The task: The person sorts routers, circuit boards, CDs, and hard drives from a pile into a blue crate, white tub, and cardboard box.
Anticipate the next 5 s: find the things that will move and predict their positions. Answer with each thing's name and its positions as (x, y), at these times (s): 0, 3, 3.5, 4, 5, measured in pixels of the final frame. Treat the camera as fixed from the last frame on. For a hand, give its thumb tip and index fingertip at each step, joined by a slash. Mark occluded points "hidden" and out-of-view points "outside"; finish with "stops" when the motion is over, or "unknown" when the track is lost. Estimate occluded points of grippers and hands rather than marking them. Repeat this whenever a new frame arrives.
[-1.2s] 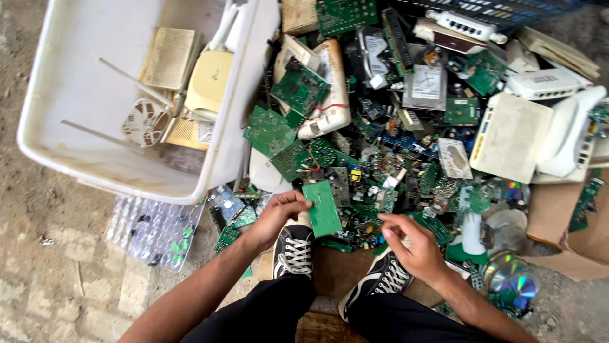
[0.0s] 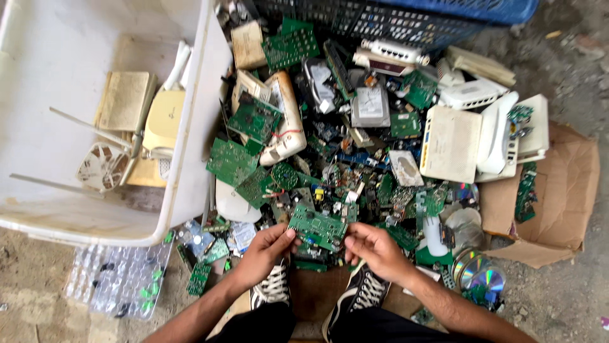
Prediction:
cream vented router with antennas: (511, 152) (518, 151) (521, 163) (475, 196) (339, 236)
right hand: (346, 244)/(344, 248) (505, 181)/(533, 168) (505, 198)/(518, 195) (532, 211)/(533, 201) (387, 228)/(374, 241)

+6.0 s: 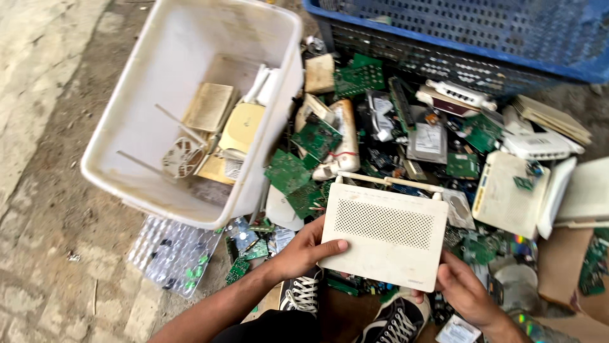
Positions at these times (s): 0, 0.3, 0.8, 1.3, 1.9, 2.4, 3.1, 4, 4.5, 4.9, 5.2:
cream vented router with antennas: (384, 235) (298, 149) (203, 162) (213, 166) stops
white TP-Link router with gray antennas: (555, 195) (555, 195) (555, 195) (555, 195) (555, 195) (555, 195) (547, 190) (462, 217) (404, 237) (381, 261) (366, 298)
left hand: (343, 244)/(354, 221) (245, 194)/(258, 172) (182, 179)/(191, 179) (190, 188)/(176, 185) (307, 255)/(310, 258) (335, 266)/(339, 267) (336, 270)/(341, 271) (369, 248)/(365, 226) (374, 249)/(371, 215) (353, 258)/(369, 213) (351, 286)/(376, 247)
right hand: (441, 269)/(417, 244) (439, 244)/(416, 228) (424, 229)/(409, 222) (420, 230)/(408, 220) (421, 250)/(409, 239) (487, 250)/(483, 242) (540, 220)/(563, 216) (521, 252)/(515, 234) (397, 288)/(384, 261) (487, 244)/(467, 204) (416, 259)/(407, 228)

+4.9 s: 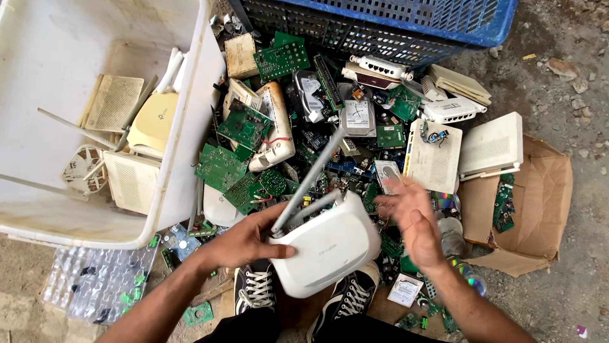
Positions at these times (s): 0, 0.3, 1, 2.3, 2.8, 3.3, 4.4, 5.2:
white TP-Link router with gray antennas: (325, 247) (316, 286) (334, 234) (77, 155) (87, 150) stops
cream vented router without antennas: (433, 156) (433, 156) (433, 156) (433, 156) (433, 156) (433, 156) (436, 152) (372, 229)
left hand: (294, 253)/(305, 202) (295, 281)/(317, 235) (279, 238)/(294, 219) (33, 173)/(4, 153) (72, 164)/(61, 156) (282, 274)/(286, 272) (292, 272)/(295, 272) (296, 232)/(292, 209)
right hand: (414, 214)/(396, 177) (355, 240)/(344, 210) (368, 237)/(357, 211) (341, 194)/(332, 190) (335, 213)/(327, 208) (328, 248)/(320, 246) (456, 166)/(462, 167) (404, 202)/(404, 205)

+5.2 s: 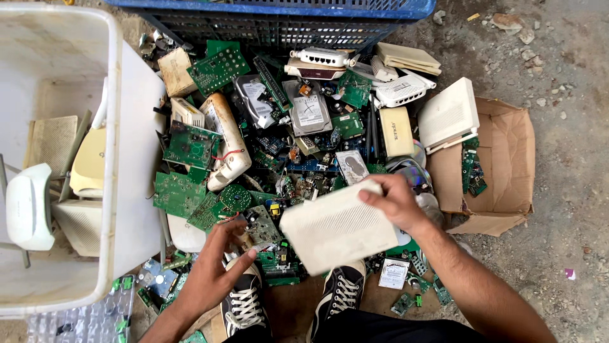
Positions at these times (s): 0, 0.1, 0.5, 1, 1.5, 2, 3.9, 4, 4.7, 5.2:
cream vented router without antennas: (340, 227) (331, 255) (286, 213) (280, 224) (190, 198) (10, 166) (78, 157) stops
cream vented router with antennas and orange stain: (448, 114) (448, 114) (448, 114) (448, 114) (448, 114) (448, 114) (448, 114) (445, 111) (458, 118) (371, 164)
left hand: (254, 253)/(249, 228) (264, 260)/(258, 232) (213, 245)/(252, 242) (247, 273)/(254, 232) (117, 264)/(123, 219) outside unknown
right hand: (361, 197)/(363, 198) (337, 220)/(346, 224) (332, 215)/(324, 204) (301, 269)/(290, 239) (299, 246)/(285, 219) (310, 216)/(301, 201) (472, 125)/(491, 123) (469, 125)/(490, 122) (498, 126)/(497, 129) (426, 157)/(420, 158)

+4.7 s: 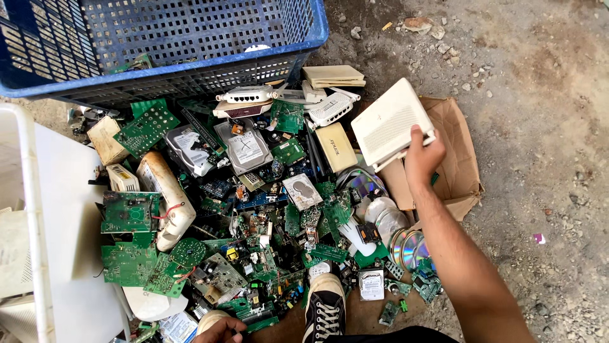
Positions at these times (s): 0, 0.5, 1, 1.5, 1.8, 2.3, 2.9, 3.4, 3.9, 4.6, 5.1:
cream vented router with antennas and orange stain: (392, 124) (323, 185) (280, 327) (260, 291) (248, 271) (268, 294) (253, 268) outside outside outside outside
right hand: (416, 129)/(417, 131) (356, 174)/(353, 176) (268, 292)/(276, 293) (281, 249)/(261, 256) (274, 283)/(262, 257) (282, 281)/(262, 262) (281, 232)/(260, 240) (271, 218)/(258, 225) (266, 218)/(258, 226) (289, 215)/(283, 226) (283, 292)/(273, 287)

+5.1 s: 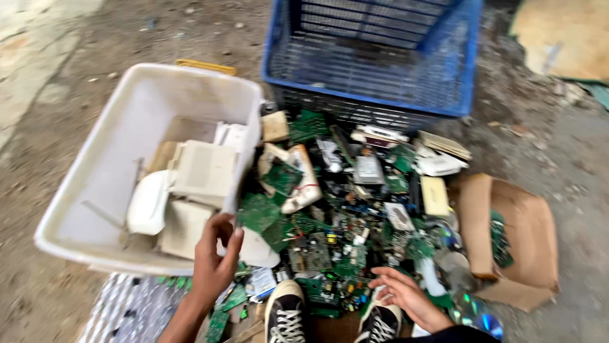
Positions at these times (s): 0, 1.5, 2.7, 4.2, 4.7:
yellowish Tenda router with black antennas: (434, 195) (441, 197) (390, 258) (368, 272) (335, 236)
left hand: (239, 231)/(235, 221) (346, 292)/(347, 293) (368, 269)/(356, 240) (353, 269)/(346, 246) (311, 245)/(310, 233)
right hand: (384, 276)/(372, 271) (443, 203)/(451, 202) (389, 278)/(383, 260) (393, 274)/(380, 261) (401, 259)/(386, 241)

